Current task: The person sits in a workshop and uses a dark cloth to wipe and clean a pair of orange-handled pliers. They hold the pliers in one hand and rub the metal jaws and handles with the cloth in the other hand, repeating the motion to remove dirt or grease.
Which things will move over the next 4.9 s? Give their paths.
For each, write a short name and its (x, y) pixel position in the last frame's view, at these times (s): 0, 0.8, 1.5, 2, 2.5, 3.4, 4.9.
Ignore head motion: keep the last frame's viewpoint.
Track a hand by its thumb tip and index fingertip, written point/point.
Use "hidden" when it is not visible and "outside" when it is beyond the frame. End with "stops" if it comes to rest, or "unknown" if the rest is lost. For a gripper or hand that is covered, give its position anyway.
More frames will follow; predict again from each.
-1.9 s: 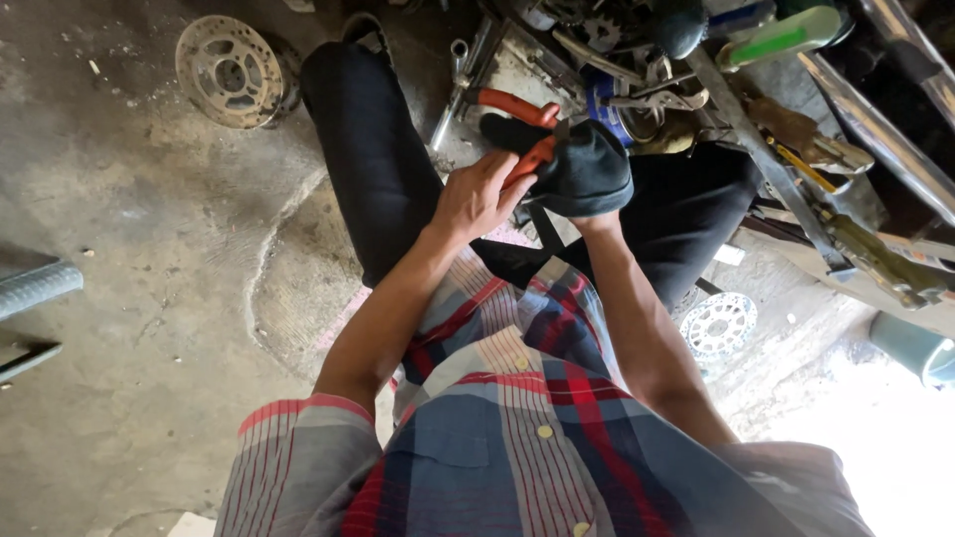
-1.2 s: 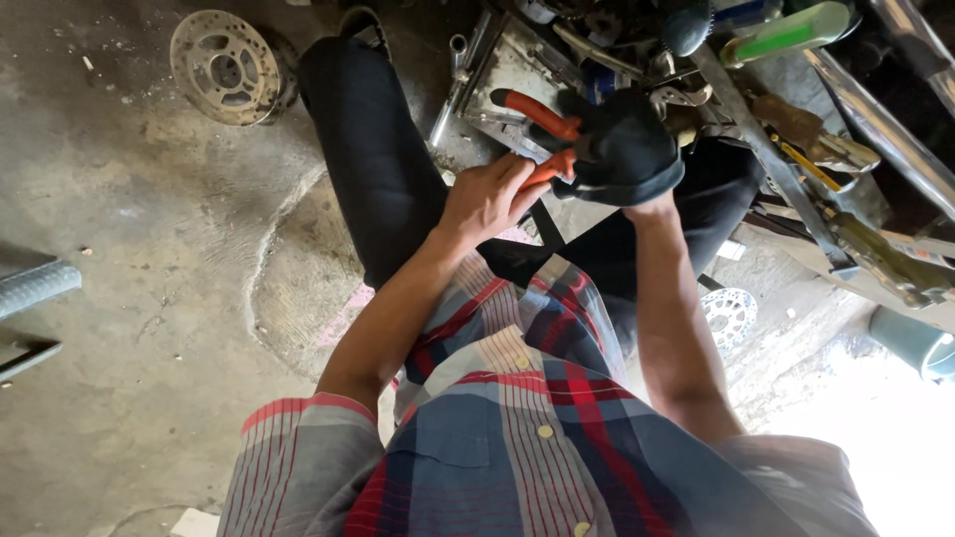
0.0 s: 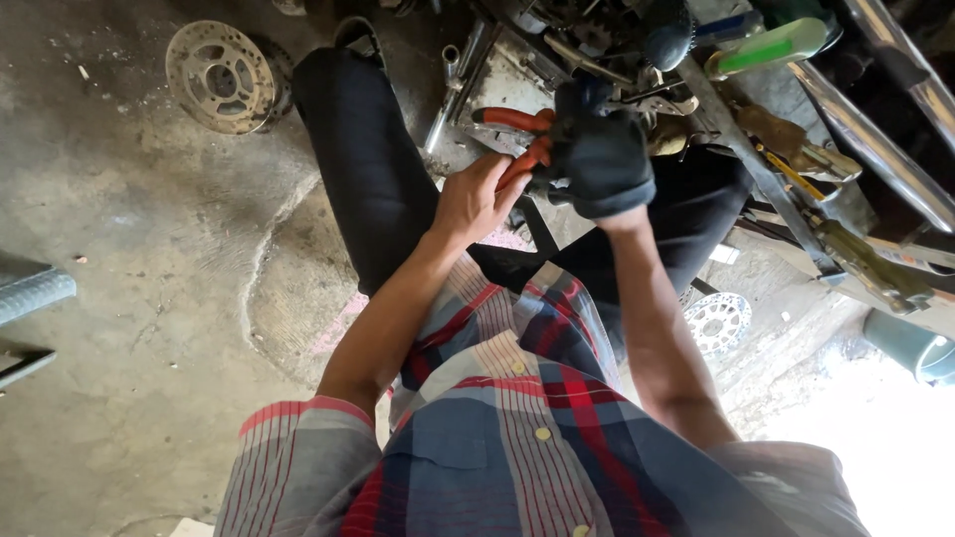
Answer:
orange-handled cutting pliers: (531, 137) (534, 130) (541, 168) (517, 129) (530, 156) (492, 149) (548, 128)
dark cloth: (601, 154) (603, 146) (600, 159) (624, 152) (559, 184) (547, 172) hidden
left hand: (525, 178)/(512, 173) (529, 173)/(509, 163) (529, 183)/(532, 184) (487, 146)/(503, 166) (499, 164)/(505, 194) (495, 149)/(495, 162) (535, 101)/(567, 110)
right hand: (535, 197)/(538, 156) (583, 132)/(573, 125) (574, 179)/(573, 171) (585, 163)/(606, 126) (567, 172)/(555, 148) (553, 139)/(522, 143) unknown

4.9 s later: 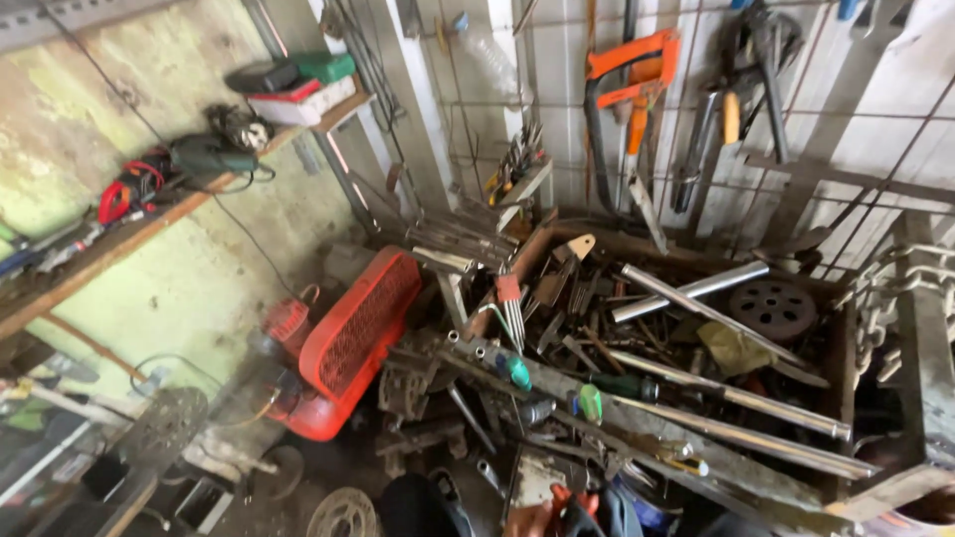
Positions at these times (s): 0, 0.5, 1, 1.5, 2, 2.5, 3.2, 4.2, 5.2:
orange-handled cutting pliers: (567, 504) (560, 493) (557, 514) outside outside (548, 489) (515, 467) (501, 481) (503, 510)
dark cloth: hidden hidden (570, 516) (563, 530) outside (585, 493) (593, 510) outside (610, 535)

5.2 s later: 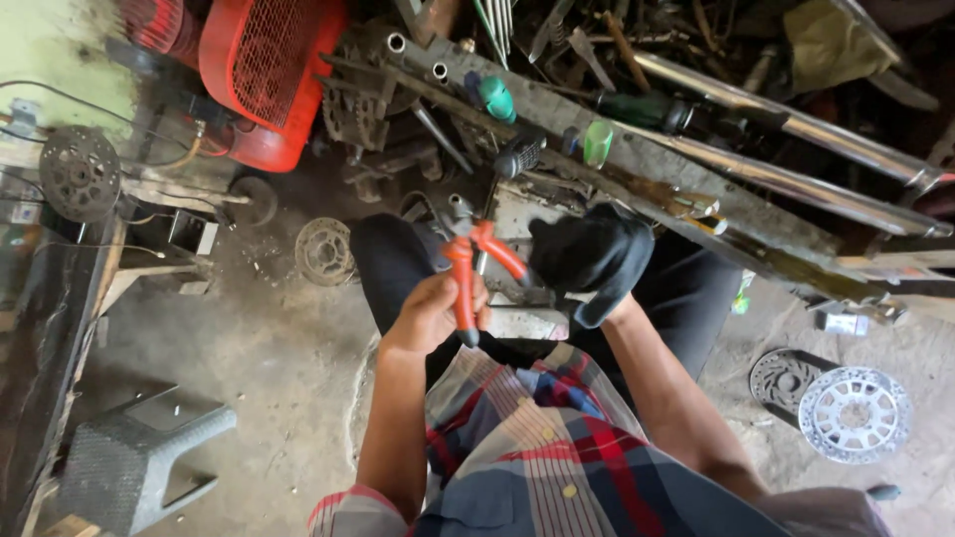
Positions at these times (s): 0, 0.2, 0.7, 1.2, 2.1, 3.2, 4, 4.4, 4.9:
orange-handled cutting pliers: (475, 255) (494, 272) (490, 256) (499, 244) (460, 223) (472, 238) (493, 257) (499, 257) (500, 270)
dark cloth: (594, 257) (540, 273) (529, 259) (534, 254) (537, 267) (535, 270) (537, 270) (537, 243) (524, 248)
left hand: (444, 282)/(471, 297) (474, 288)/(499, 306) (479, 263)/(496, 279) (490, 257)/(505, 275) (440, 247)/(462, 257) (446, 254)/(467, 270) (469, 268)/(485, 283) (470, 272)/(493, 268) (487, 284)/(497, 276)
right hand: (537, 251)/(541, 262) (527, 261)/(516, 265) (526, 237)/(516, 245) (527, 258)/(518, 245) (543, 249)/(527, 252) (537, 252)/(524, 256) (539, 231)/(516, 243) (547, 234)/(520, 246) (532, 238)/(518, 245)

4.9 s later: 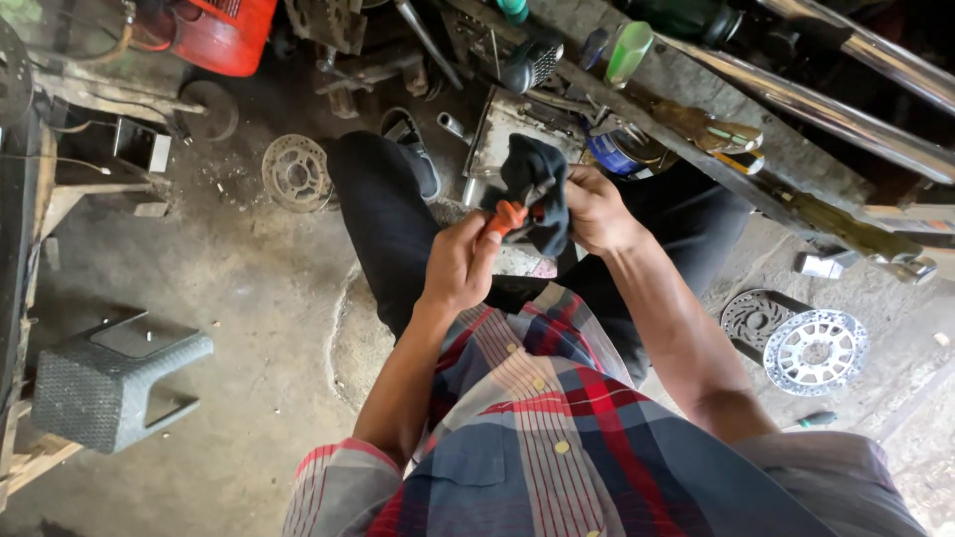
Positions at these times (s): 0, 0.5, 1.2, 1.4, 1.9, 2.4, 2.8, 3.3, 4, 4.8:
orange-handled cutting pliers: (512, 215) (512, 204) (470, 192) (470, 177) (493, 214) (487, 234) (485, 235) (487, 199) (491, 231) (483, 237)
dark cloth: (537, 189) (588, 174) (508, 165) (534, 177) (529, 167) (521, 193) (521, 208) (571, 170) (520, 201) (509, 212)
left hand: (497, 230)/(507, 221) (492, 222)/(492, 222) (478, 215)/(469, 212) (468, 208)/(465, 202) (492, 235)/(491, 229) (479, 251)/(478, 248) (471, 250)/(477, 250) (481, 237)/(468, 219) (497, 243)/(486, 237) (486, 252)/(476, 235)
right hand: (547, 178)/(530, 186) (595, 168)/(574, 156) (504, 206)/(500, 190) (538, 191)/(533, 179) (529, 181)/(519, 174) (517, 205)/(514, 193) (517, 214)/(513, 201) (580, 174)/(571, 155) (527, 211)/(528, 203) (522, 235)/(518, 213)

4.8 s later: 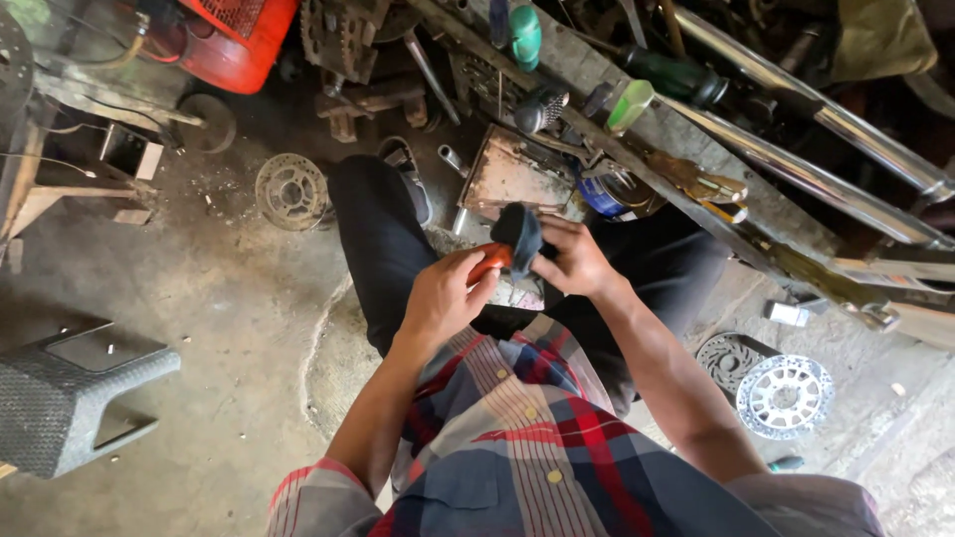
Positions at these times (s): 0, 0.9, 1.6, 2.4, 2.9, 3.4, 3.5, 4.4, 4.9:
orange-handled cutting pliers: (492, 258) (483, 238) (495, 224) (500, 221) (472, 221) (495, 212) (501, 222) (484, 285) (472, 283)
dark cloth: (518, 236) (563, 218) (538, 200) (531, 179) (506, 201) (545, 177) (535, 181) (503, 285) (504, 251)
left hand: (495, 273)/(485, 255) (481, 264)/(471, 242) (494, 243)/(482, 227) (495, 243)/(486, 227) (475, 241)/(476, 224) (482, 246)/(485, 229) (491, 251)/(494, 231) (444, 215)/(447, 231) (480, 208)/(476, 236)
right hand: (529, 258)/(526, 237) (578, 208)/(573, 192) (530, 220)/(540, 198) (539, 225)/(537, 176) (513, 226)/(525, 202) (532, 209)/(537, 195) (537, 209)/(528, 199) (506, 277)/(496, 267) (500, 258)/(506, 248)

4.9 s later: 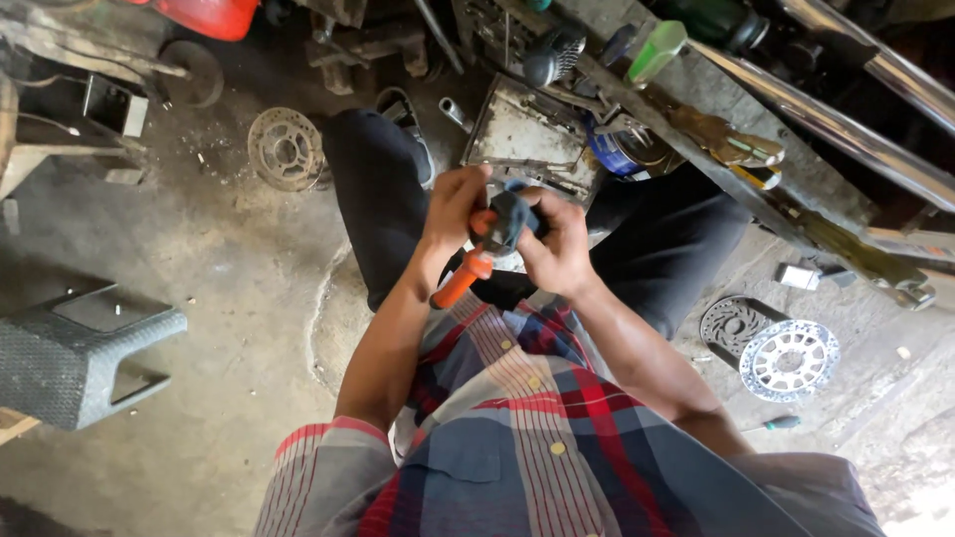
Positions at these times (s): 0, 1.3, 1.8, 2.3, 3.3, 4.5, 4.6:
orange-handled cutting pliers: (475, 252) (488, 221) (496, 205) (517, 169) (540, 160) (514, 198) (509, 194)
dark cloth: (509, 219) (524, 192) (533, 180) (555, 177) (581, 171) (553, 178) (562, 191)
left hand: (483, 172)/(479, 202) (504, 201)/(504, 235) (491, 189)/(521, 231) (529, 208)/(521, 191) (524, 204)/(544, 224) (486, 219)/(494, 257) (470, 215)/(483, 260)
right hand: (504, 226)/(511, 216) (513, 220)/(513, 212) (525, 200)/(525, 200) (552, 185)/(542, 184) (582, 173)/(563, 176) (542, 196)/(563, 158) (565, 183)/(560, 167)

